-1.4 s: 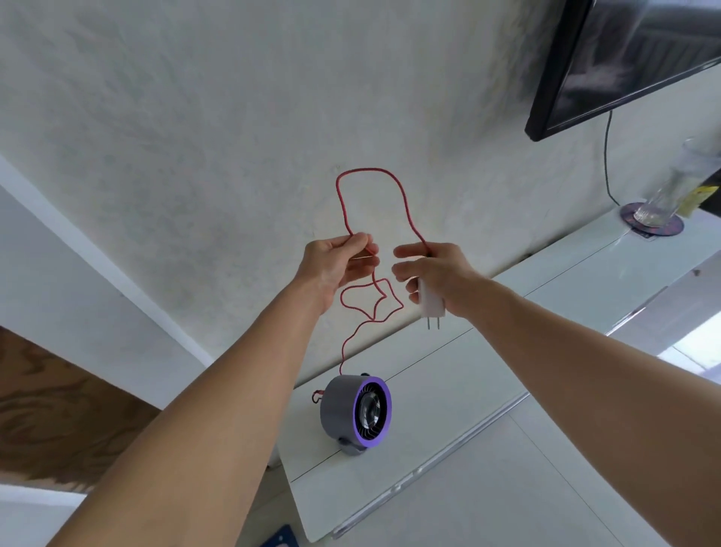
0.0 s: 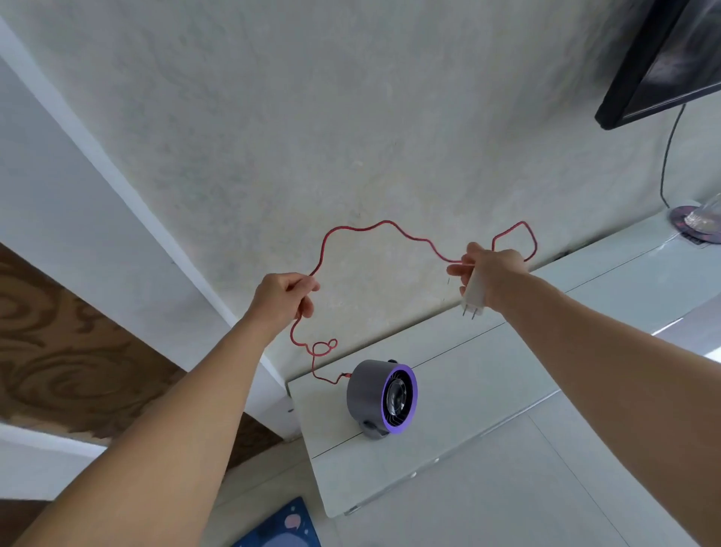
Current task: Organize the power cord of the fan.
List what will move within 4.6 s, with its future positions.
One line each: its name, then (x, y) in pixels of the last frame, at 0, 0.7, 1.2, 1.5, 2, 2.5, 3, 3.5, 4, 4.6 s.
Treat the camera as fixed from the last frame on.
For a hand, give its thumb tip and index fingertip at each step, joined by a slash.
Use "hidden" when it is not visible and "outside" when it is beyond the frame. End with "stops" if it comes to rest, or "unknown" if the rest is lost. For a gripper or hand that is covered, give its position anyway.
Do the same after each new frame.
red power cord with white plug: (389, 223) (352, 279) (373, 316) (397, 359) (435, 417) (390, 474) (374, 464) (355, 460) (329, 456) (319, 445)
left hand: (309, 282)/(318, 292) (342, 289)/(342, 303) (337, 354)/(328, 372) (329, 411)/(322, 431) (317, 463)/(308, 481) (329, 462)/(337, 481) (365, 458)/(368, 466) (321, 470)/(336, 478) (314, 475)/(331, 475) (303, 471)/(308, 483)
right hand: (468, 254)/(464, 260) (330, 278)/(342, 291) (381, 307)/(376, 310) (422, 339)/(416, 340) (471, 398)/(462, 401) (421, 468)/(420, 474) (370, 500)/(372, 504) (411, 457)/(404, 457) (340, 507)/(341, 508) (347, 492)/(349, 512)

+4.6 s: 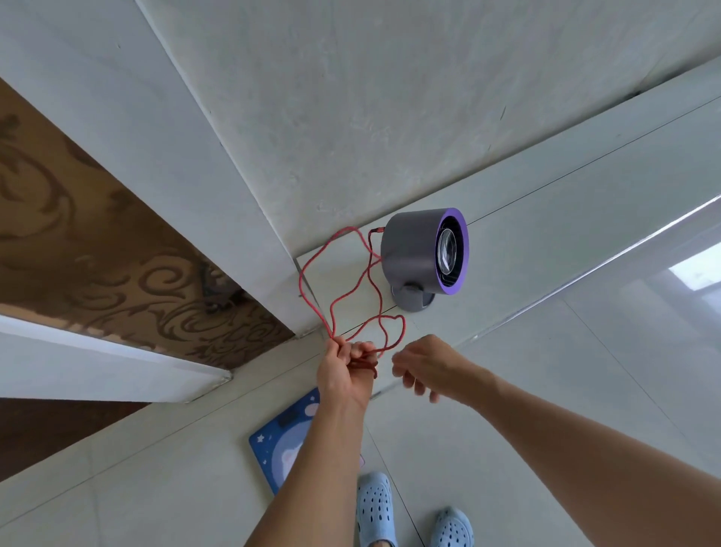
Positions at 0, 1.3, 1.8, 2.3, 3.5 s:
red power cord with white plug: (355, 307) (370, 320) (372, 320) (366, 314) (366, 300)
left hand: (335, 341)/(345, 350) (357, 350)/(369, 356) (356, 338)/(361, 352) (359, 339)/(358, 353) (362, 323)/(365, 311)
right hand: (399, 357)/(402, 380) (416, 338)/(432, 334) (416, 313)/(419, 325) (378, 342)/(387, 315) (391, 331)/(389, 299)

